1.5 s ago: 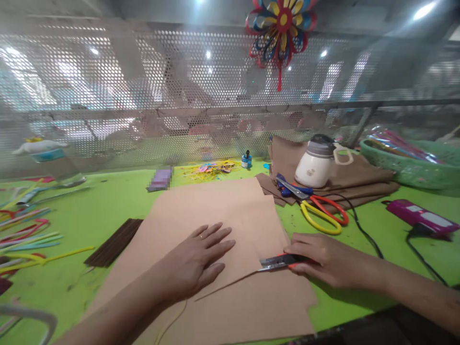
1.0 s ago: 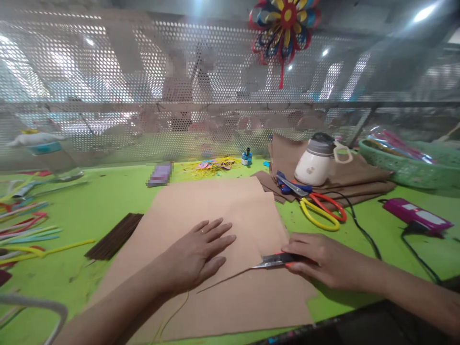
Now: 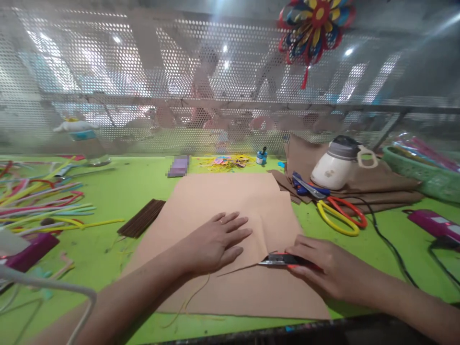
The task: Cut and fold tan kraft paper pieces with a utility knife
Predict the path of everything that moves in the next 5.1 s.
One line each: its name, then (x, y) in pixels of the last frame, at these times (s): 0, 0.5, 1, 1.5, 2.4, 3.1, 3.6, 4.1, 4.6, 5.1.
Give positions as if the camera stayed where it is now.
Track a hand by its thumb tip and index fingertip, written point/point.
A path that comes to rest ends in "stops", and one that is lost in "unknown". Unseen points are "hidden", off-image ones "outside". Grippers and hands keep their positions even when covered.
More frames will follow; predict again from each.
red and black utility knife: (284, 260) (274, 264) (261, 268) (257, 272) (240, 310) (305, 214) (312, 218) stops
folded tan kraft paper: (241, 236) (241, 236) (241, 236) (241, 236) (241, 236) (242, 242) (240, 242) (239, 242) (242, 238) (237, 224)
left hand: (242, 251)/(253, 232) (242, 252)/(253, 233) (243, 250)/(254, 234) (244, 253)/(253, 235) (243, 255)/(253, 235) (235, 251)/(243, 217) (225, 224)/(229, 210) (224, 210)/(222, 219) (223, 207)/(219, 219) (218, 201)/(213, 214)
right hand: (294, 268)/(289, 266) (286, 271)/(279, 268) (272, 273)/(270, 273) (269, 275)/(266, 275) (266, 302)/(259, 300) (308, 221)/(302, 213) (254, 227)/(264, 232) (264, 217)/(275, 233) (269, 208)/(267, 226) (266, 211)/(264, 229)

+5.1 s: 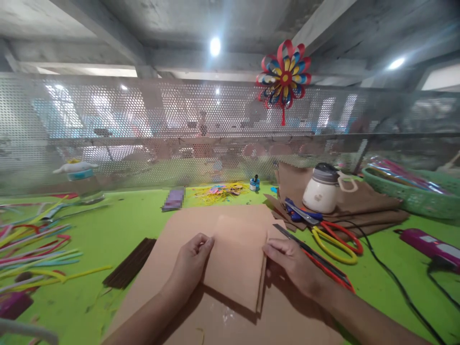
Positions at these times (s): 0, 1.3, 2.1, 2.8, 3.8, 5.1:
folded tan kraft paper: (236, 262) (255, 288) (244, 263) (249, 255) (245, 274) (250, 291)
left hand: (216, 237)/(211, 252) (227, 259)/(230, 251) (232, 261)/(228, 250) (229, 256)/(217, 237) (226, 256)/(216, 261) (235, 266)/(219, 269)
right hand: (263, 246)/(264, 265) (242, 251)/(246, 257) (262, 243)/(263, 229) (267, 236)/(271, 247) (264, 250)/(268, 263) (254, 258)/(250, 254)

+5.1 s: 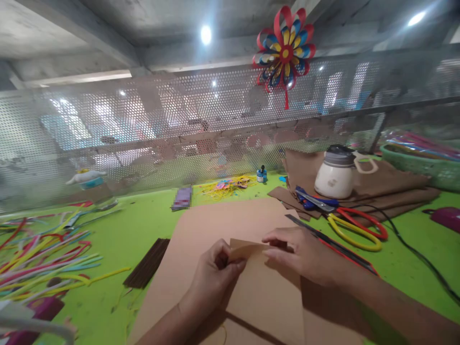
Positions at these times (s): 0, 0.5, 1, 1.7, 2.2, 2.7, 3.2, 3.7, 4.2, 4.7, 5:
left hand: (248, 262)/(232, 265) (246, 262)/(230, 264) (242, 259)/(235, 240) outside/(272, 302) outside/(280, 315) outside/(279, 318) outside/(280, 322) outside/(284, 323) outside/(288, 326) outside/(296, 329) outside/(305, 335)
right hand: (267, 253)/(263, 248) (258, 248)/(267, 259) (258, 251)/(266, 261) (256, 252)/(266, 262) (256, 255)/(260, 259) stops

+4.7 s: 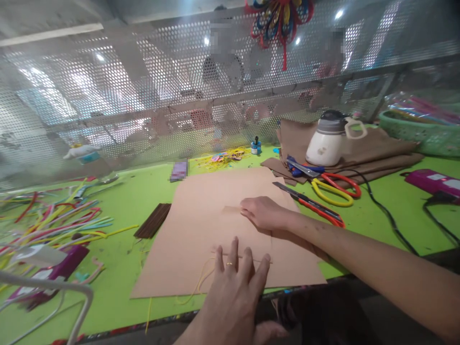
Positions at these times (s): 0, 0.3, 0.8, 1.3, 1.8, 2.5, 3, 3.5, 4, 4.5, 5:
red and black utility knife: (307, 202) (307, 202) (307, 202) (307, 202) (307, 202) (307, 202) (305, 202) (303, 203) (298, 197) (288, 204) (293, 202)
left hand: (287, 337)/(268, 259) (285, 344)/(273, 262) (277, 326)/(252, 256) (268, 313)/(250, 261) (257, 307)/(239, 260) (255, 313)/(242, 263) (230, 218)/(228, 204) (225, 213)/(226, 213) (230, 217)/(227, 215) (230, 209)/(223, 214) (229, 207)/(222, 212)
right hand: (243, 212)/(245, 214) (242, 212)/(246, 214) (243, 212)/(245, 215) (242, 213)/(246, 215) (243, 213)/(247, 217) (243, 214)/(247, 217) (240, 211)/(244, 217) (290, 190)/(291, 194) (305, 202)/(299, 199) (304, 207)/(291, 201) (312, 209)/(296, 200)

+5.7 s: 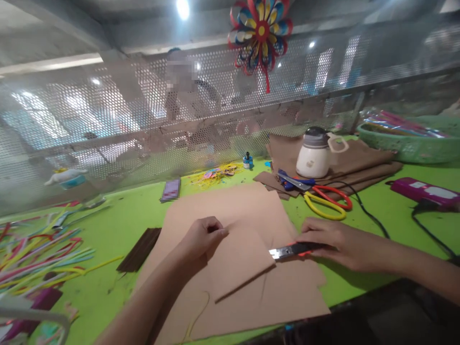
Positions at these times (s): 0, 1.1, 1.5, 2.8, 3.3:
red and black utility knife: (296, 250) (294, 262) (296, 267) (290, 278) (280, 283)
left hand: (226, 231)/(222, 237) (243, 253)/(248, 240) stops
right hand: (310, 252)/(294, 250) (305, 266)/(290, 260) (310, 273)/(300, 271) (304, 283)/(293, 279) (291, 289)/(285, 290)

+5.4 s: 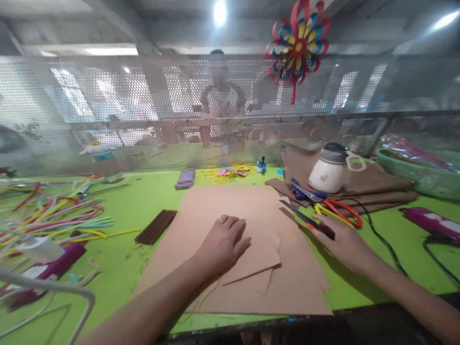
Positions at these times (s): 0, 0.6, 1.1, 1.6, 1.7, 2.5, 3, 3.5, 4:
folded tan kraft paper: (250, 252) (246, 255) (234, 237) (228, 220) (228, 217) (251, 230) (256, 252) (254, 261) (255, 271)
left hand: (250, 240)/(248, 228) (248, 254)/(240, 228) (230, 220)/(224, 223) unknown

